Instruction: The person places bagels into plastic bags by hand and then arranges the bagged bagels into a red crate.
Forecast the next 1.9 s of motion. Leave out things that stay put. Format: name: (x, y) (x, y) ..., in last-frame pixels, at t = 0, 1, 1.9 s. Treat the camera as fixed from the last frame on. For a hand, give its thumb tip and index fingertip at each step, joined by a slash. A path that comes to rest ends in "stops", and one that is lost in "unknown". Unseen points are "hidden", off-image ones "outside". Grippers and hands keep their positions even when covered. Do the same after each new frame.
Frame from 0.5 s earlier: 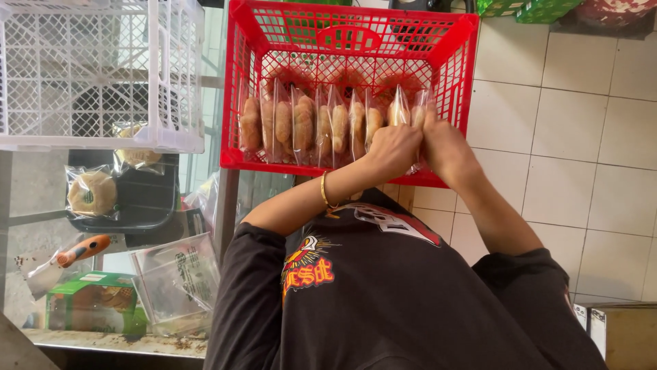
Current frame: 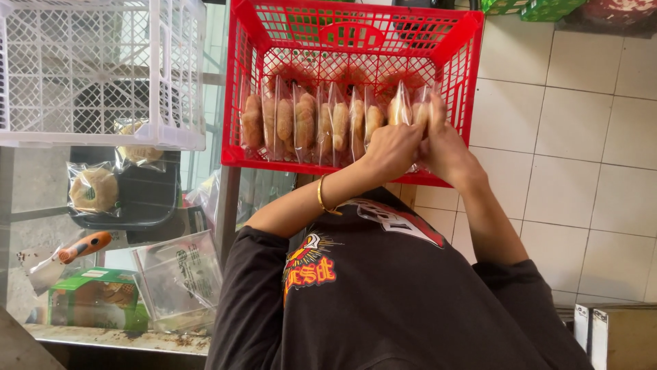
bagel in clear plastic bag: (421, 123) (420, 123) (400, 121)
left hand: (415, 148)/(412, 142) (321, 136)/(292, 100) (261, 111)/(236, 90)
right hand: (418, 149)/(443, 89) (434, 134)/(435, 93) (378, 127)/(367, 77)

